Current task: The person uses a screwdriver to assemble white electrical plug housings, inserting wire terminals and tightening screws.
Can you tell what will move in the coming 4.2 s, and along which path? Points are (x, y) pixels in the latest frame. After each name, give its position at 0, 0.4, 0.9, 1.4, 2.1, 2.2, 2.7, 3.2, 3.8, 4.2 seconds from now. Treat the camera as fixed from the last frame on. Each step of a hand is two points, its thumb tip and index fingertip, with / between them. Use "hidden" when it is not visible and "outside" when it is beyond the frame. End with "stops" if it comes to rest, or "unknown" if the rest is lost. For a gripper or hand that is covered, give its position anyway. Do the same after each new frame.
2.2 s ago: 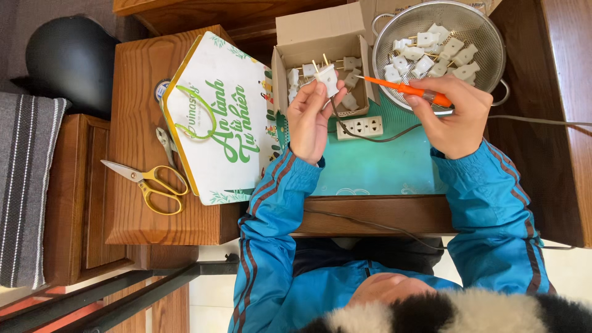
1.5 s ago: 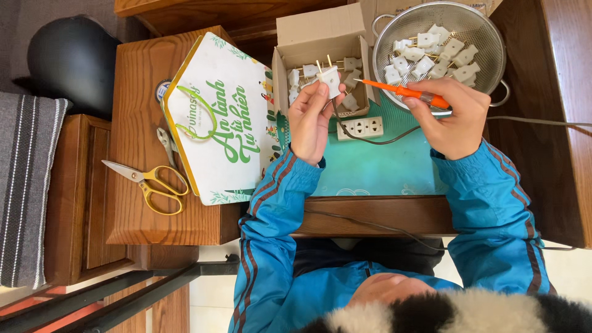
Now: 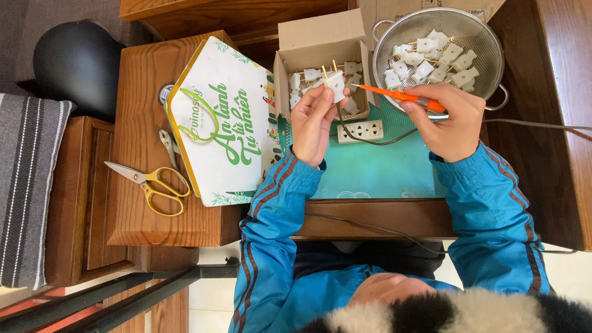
orange screwdriver: (401, 96) (401, 96) (396, 98) (393, 101) (402, 88) (402, 84) (398, 89) (396, 94) (388, 98) (387, 102)
dark cord with brass terminals: (393, 142) (393, 141) (393, 139) (391, 140) (393, 139) (393, 143) (396, 151) (394, 146) (396, 149) (396, 158)
left hand: (330, 94)/(332, 87) (330, 94)/(332, 87) (333, 95)/(338, 86) (336, 94)/(340, 87) (329, 94)/(322, 84) (331, 95)/(321, 74) (337, 96)/(325, 68) (327, 96)/(318, 67) (329, 97)/(324, 69) (334, 100)/(321, 72)
right hand: (403, 101)/(408, 91) (403, 101)/(409, 90) (399, 105)/(404, 92) (396, 101)/(394, 94) (407, 92)/(410, 80) (409, 90)/(409, 75) (406, 93)/(406, 82) (404, 100)/(402, 87) (398, 103)/(394, 92) (396, 106)/(395, 96)

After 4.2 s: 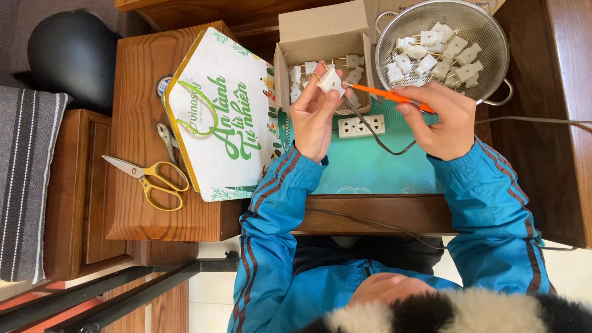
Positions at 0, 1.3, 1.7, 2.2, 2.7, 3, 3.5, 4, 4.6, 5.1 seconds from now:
orange screwdriver: (390, 96) (391, 95) (391, 95) (390, 96) (385, 97) (385, 98) (396, 93) (396, 93) (405, 93) (399, 94)
white plug housing half: (331, 81) (337, 81) (342, 82) (343, 81) (342, 80) (343, 79) (344, 78) (345, 79) (353, 82) (351, 82)
white plug housing cover half: (330, 83) (336, 83) (340, 84) (341, 83) (340, 80) (341, 80) (342, 79) (343, 80) (351, 83) (349, 83)
left hand: (336, 94)/(323, 65) (329, 87)/(337, 83) (333, 88)/(339, 83) (335, 88)/(340, 81) (339, 88)/(338, 80) (339, 90)/(338, 80) (342, 91)/(339, 79) (343, 93)/(338, 83) (349, 98)/(346, 86) (347, 96)/(344, 84)
right hand: (400, 101)/(398, 91) (398, 98)/(393, 88) (400, 97)/(392, 89) (402, 98)/(394, 91) (397, 103)/(389, 97) (395, 104)/(390, 99) (411, 92)/(413, 92) (407, 92)/(410, 90) (418, 92)/(419, 87) (412, 92)/(410, 92)

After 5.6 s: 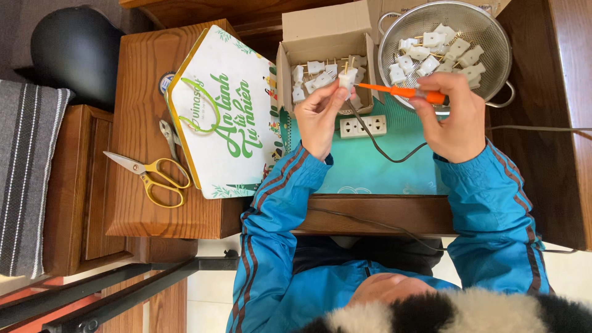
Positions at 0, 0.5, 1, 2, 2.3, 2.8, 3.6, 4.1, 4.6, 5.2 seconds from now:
right hand: (414, 97)/(426, 83) (419, 92)/(432, 79) (431, 88)/(424, 84) (409, 99)/(419, 84) (407, 99)/(419, 86) (411, 96)/(418, 87) (408, 95)/(417, 87) (411, 95)/(414, 86) (409, 94)/(416, 85) (405, 93)/(409, 92)

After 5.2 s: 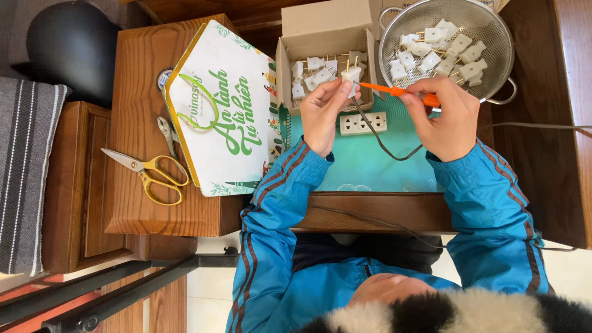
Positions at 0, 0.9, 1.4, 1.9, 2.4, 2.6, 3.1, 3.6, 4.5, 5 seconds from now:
orange screwdriver: (399, 93) (408, 92) (371, 146) (372, 145) (369, 145) (368, 145) (368, 145) (369, 145) (380, 139) (402, 138)
white plug housing half: (352, 78) (347, 105) (331, 152) (332, 153) (332, 152) (334, 151) (335, 149) (337, 151) (338, 151) (331, 148)
white plug housing cover half: (350, 79) (346, 105) (330, 153) (331, 154) (331, 153) (333, 152) (334, 150) (337, 153) (338, 153) (331, 150)
dark cord with brass terminals: (401, 159) (405, 171) (394, 187) (395, 187) (395, 186) (395, 186) (395, 185) (398, 188) (399, 186) (395, 180)
left hand: (349, 86)/(348, 80) (343, 108)/(349, 102) (331, 154)/(328, 148) (333, 155)/(328, 142) (332, 152)/(328, 135) (335, 150)/(330, 136) (336, 148)/(332, 136) (340, 151)/(337, 142) (338, 154)/(338, 145) (332, 149)/(328, 140)
right hand: (406, 90)/(410, 89) (426, 90)/(416, 91) (375, 137)/(372, 131) (377, 137)/(374, 132) (374, 138)/(373, 133) (374, 138)/(372, 134) (373, 139)/(371, 135) (373, 139)/(371, 134) (382, 135)/(380, 129) (410, 138)/(410, 132)

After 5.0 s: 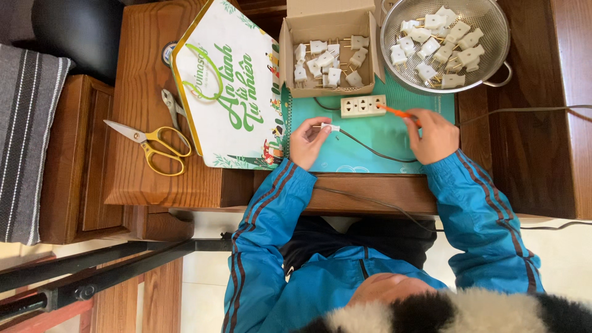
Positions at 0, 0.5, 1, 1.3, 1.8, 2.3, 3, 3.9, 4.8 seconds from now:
orange screwdriver: (400, 113) (423, 112) (410, 102) (410, 95) (409, 74) stops
white plug housing half: (330, 127) (330, 128) (338, 122) (352, 105) (353, 109) (357, 108) (359, 109) (370, 96) (358, 110)
white plug housing cover half: (330, 129) (330, 130) (338, 124) (351, 107) (352, 111) (355, 112) (356, 114) (353, 119) (349, 129)
dark cord with brass terminals: (391, 158) (392, 156) (393, 156) (394, 150) (444, 121) (448, 125) (445, 125) (390, 131) (392, 144)
left hand: (331, 127)/(328, 119) (332, 128)/(328, 120) (339, 123)/(336, 113) (356, 111)/(351, 91) (357, 116)/(350, 95) (353, 113)/(350, 99) (353, 115)/(350, 101) (356, 122)/(358, 106) (350, 110)/(350, 105)
right hand: (407, 119)/(408, 113) (429, 113)/(433, 110) (414, 111)/(422, 103) (369, 110)/(369, 99) (359, 118)/(359, 106) (364, 113)/(361, 102) (368, 109)/(365, 104) (376, 97)/(376, 95) (363, 111)/(361, 107)

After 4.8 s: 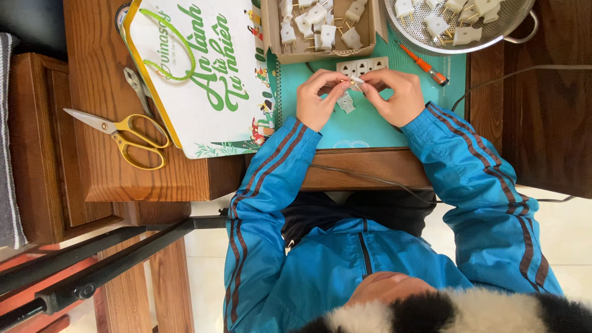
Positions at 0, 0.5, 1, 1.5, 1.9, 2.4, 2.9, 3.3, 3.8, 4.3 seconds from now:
white plug housing half: (357, 81) (381, 60) (382, 59) (380, 61) (384, 40) (361, 15) (363, 17) (365, 15) (365, 29) (343, 13)
white plug housing cover half: (346, 103) (346, 103) (346, 103) (346, 100) (340, 59) (354, 14) (358, 15) (361, 14) (362, 28) (340, 14)
left hand: (348, 81)/(348, 76) (368, 117)/(370, 105) (343, 101)/(333, 91) (348, 101)/(344, 91) (340, 60)/(336, 45) (349, 31)/outside (348, 29)/outside (352, 35)/(355, 6) (359, 46)/(354, 18) (338, 25)/outside
right hand: (363, 82)/(361, 78) (395, 55)/(390, 54) (394, 54)/(391, 52) (393, 59)/(390, 52) (393, 48)/(393, 40) (365, 28)/(369, 7) (369, 28)/(369, 13) (370, 26)/(373, 14) (368, 35)/(373, 20) (369, 25)/(368, 7)

